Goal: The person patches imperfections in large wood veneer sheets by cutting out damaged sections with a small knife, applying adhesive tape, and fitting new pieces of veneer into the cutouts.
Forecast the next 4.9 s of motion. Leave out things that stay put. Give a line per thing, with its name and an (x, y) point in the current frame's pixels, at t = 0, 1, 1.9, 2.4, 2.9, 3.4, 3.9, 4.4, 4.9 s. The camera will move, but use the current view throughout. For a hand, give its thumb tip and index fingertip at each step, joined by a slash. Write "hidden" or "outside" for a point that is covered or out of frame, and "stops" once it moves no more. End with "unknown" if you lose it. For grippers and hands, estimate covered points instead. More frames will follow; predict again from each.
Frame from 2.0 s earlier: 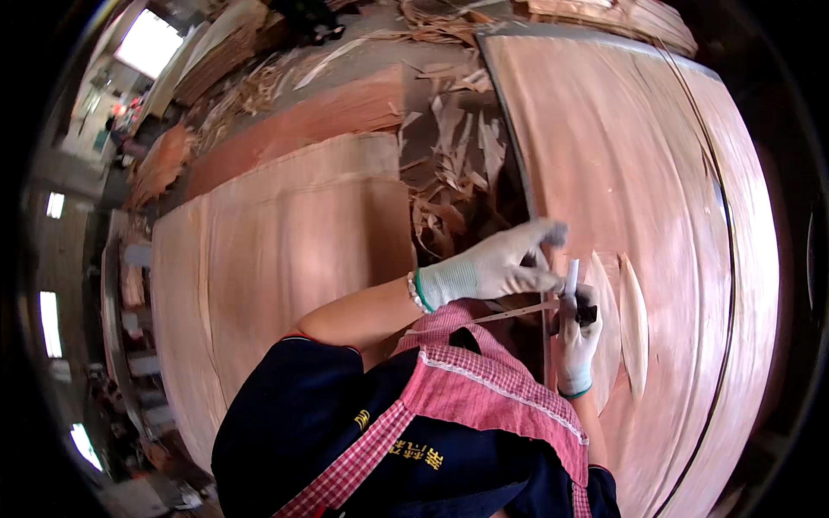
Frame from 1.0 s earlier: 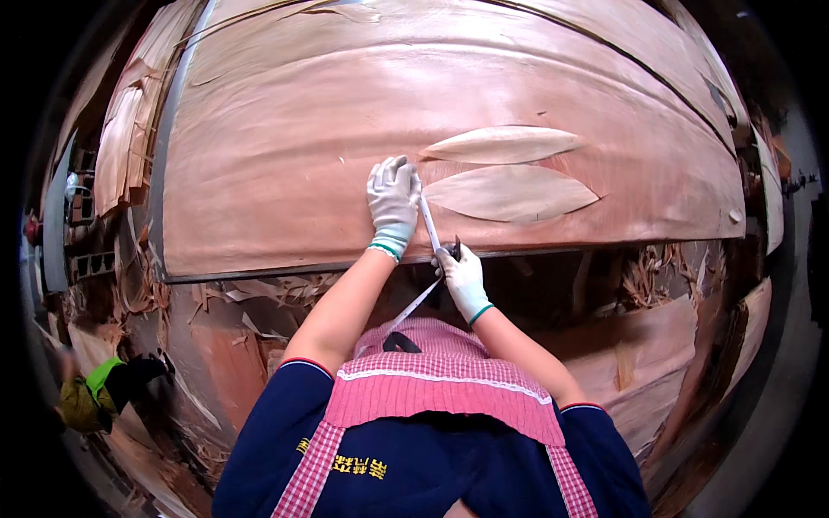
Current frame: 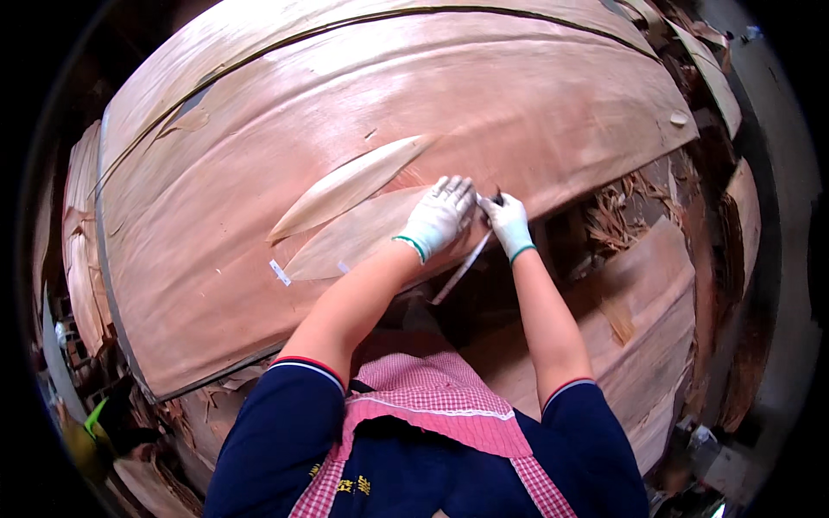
small dark knife: (497, 201) (343, 267) (422, 200) (401, 142) (425, 153) (460, 141) (596, 228) (662, 256) (680, 233)
white adhesive tape strip: (469, 256) (304, 256) (411, 238) (409, 218) (435, 224) (452, 213) (522, 251) (658, 246) (681, 204)
left hand: (470, 219)/(475, 189) (274, 229)/(269, 224) (359, 224)/(363, 195) (374, 168)/(378, 141) (382, 169)/(387, 150) (406, 159)/(415, 135) (404, 127)/(407, 113) (658, 242)/(657, 227) (685, 183)/(683, 183)
right hand: (483, 202)/(486, 207) (330, 274)/(334, 278) (404, 207)/(407, 212) (391, 150)/(403, 152) (410, 161)/(413, 167) (441, 145)/(446, 155) (584, 218)/(583, 222) (658, 249)/(663, 247) (677, 227)/(675, 226)

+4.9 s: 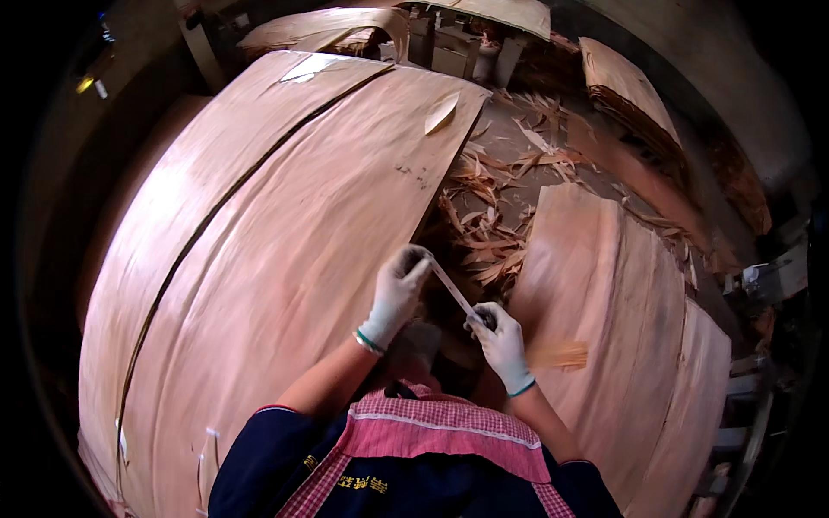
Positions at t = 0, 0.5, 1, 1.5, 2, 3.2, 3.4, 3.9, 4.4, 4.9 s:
small dark knife: (484, 317) (474, 187) (463, 167) (474, 132) (454, 92) (477, 98) (479, 91) (477, 101) (519, 132) (496, 125)
white adhesive tape strip: (452, 287) (444, 171) (439, 158) (457, 132) (441, 99) (464, 98) (463, 96) (463, 104) (461, 119) hidden
large patched veneer sheet: (253, 265) (253, 265) (253, 265) (253, 265) (253, 265) (253, 265) (253, 265) (253, 265) (253, 265) (325, 166)
left hand: (432, 261)/(431, 261) (416, 149)/(412, 147) (420, 142)/(410, 128) (462, 132)/(447, 119) (437, 117)/(431, 105) (454, 102)/(452, 93) (447, 108)/(448, 94) (446, 101)/(444, 90) (437, 123)/(425, 110) (434, 135)/(431, 137)
right hand: (471, 318)/(471, 315) (468, 188)/(468, 190) (453, 166)/(457, 171) (460, 130)/(463, 134) (447, 94)/(451, 99) (466, 98)/(471, 104) (471, 93)/(473, 97) (467, 99)/(469, 105) (497, 127)/(502, 131) (479, 116)/(478, 121)

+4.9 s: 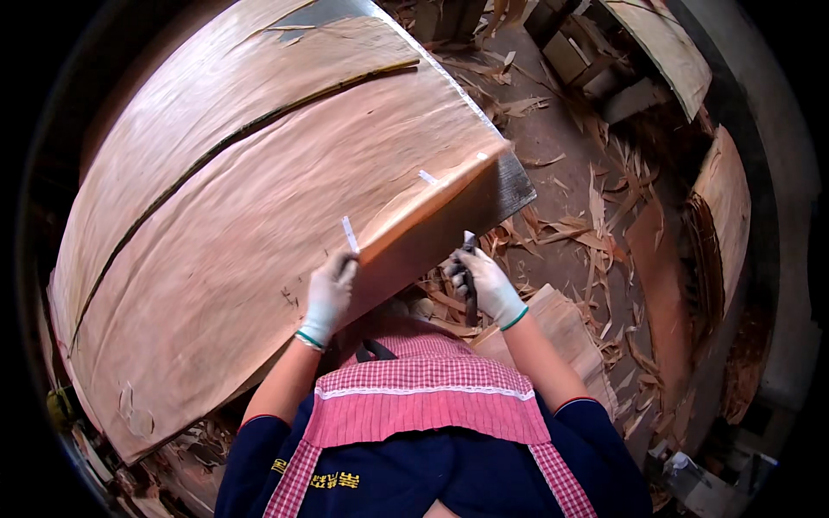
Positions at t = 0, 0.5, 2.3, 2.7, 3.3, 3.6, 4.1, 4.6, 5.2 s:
small dark knife: (470, 285) (468, 249) hidden outside hidden hidden hidden outside outside
large patched veneer sheet: (246, 201) (233, 196) (230, 53) stops
long thin wooden stick: (175, 185) (175, 185) (175, 185) (175, 185) (175, 185) (175, 185) (171, 174) (196, 167) (175, 154)
right hand: (459, 252)/(454, 257) (462, 228)/(453, 237) outside outside outside outside outside outside outside

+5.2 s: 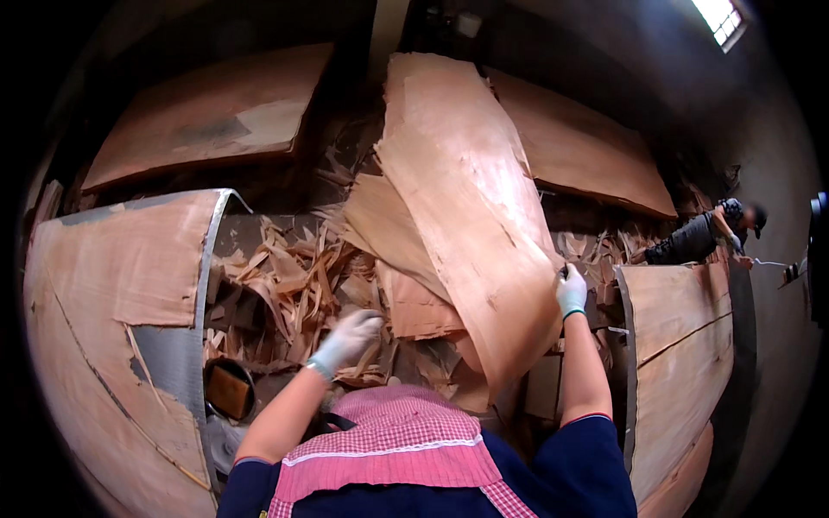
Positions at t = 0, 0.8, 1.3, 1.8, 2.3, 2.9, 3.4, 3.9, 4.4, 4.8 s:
small dark knife: (563, 272) (580, 321) (500, 161) outside outside outside (152, 33) (105, 88) (87, 135) hidden
long narrow veneer piece: (473, 246) (488, 272) (526, 327) (506, 36) (349, 24) (195, 30) (113, 99) (73, 156) (67, 219) (52, 238)
left hand: (380, 320)/(380, 317) (473, 302)/(478, 289) (455, 299)/(466, 276) (278, 213)/(281, 209) (275, 46)/(266, 43) (173, 69)/(173, 66) unknown
right hand: (563, 271)/(565, 264) (577, 322)/(584, 310) unknown

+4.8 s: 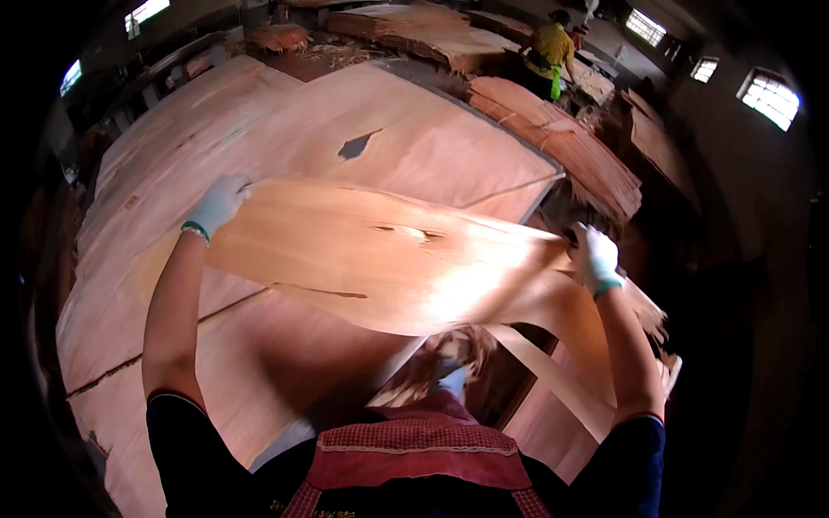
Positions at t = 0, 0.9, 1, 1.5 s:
small dark knife: (573, 241) (481, 34) (464, 50) (431, 115)
long narrow veneer piece: (402, 265) (368, 46) (354, 58) (328, 143)
left hand: (247, 193)/(250, 187) (180, 133)/(181, 123) (193, 159)/(193, 147) (231, 256)/(225, 250)
right hand: (572, 245)/(574, 229) (484, 35)/(481, 22) (467, 52)/(463, 41) (417, 119)/(412, 116)

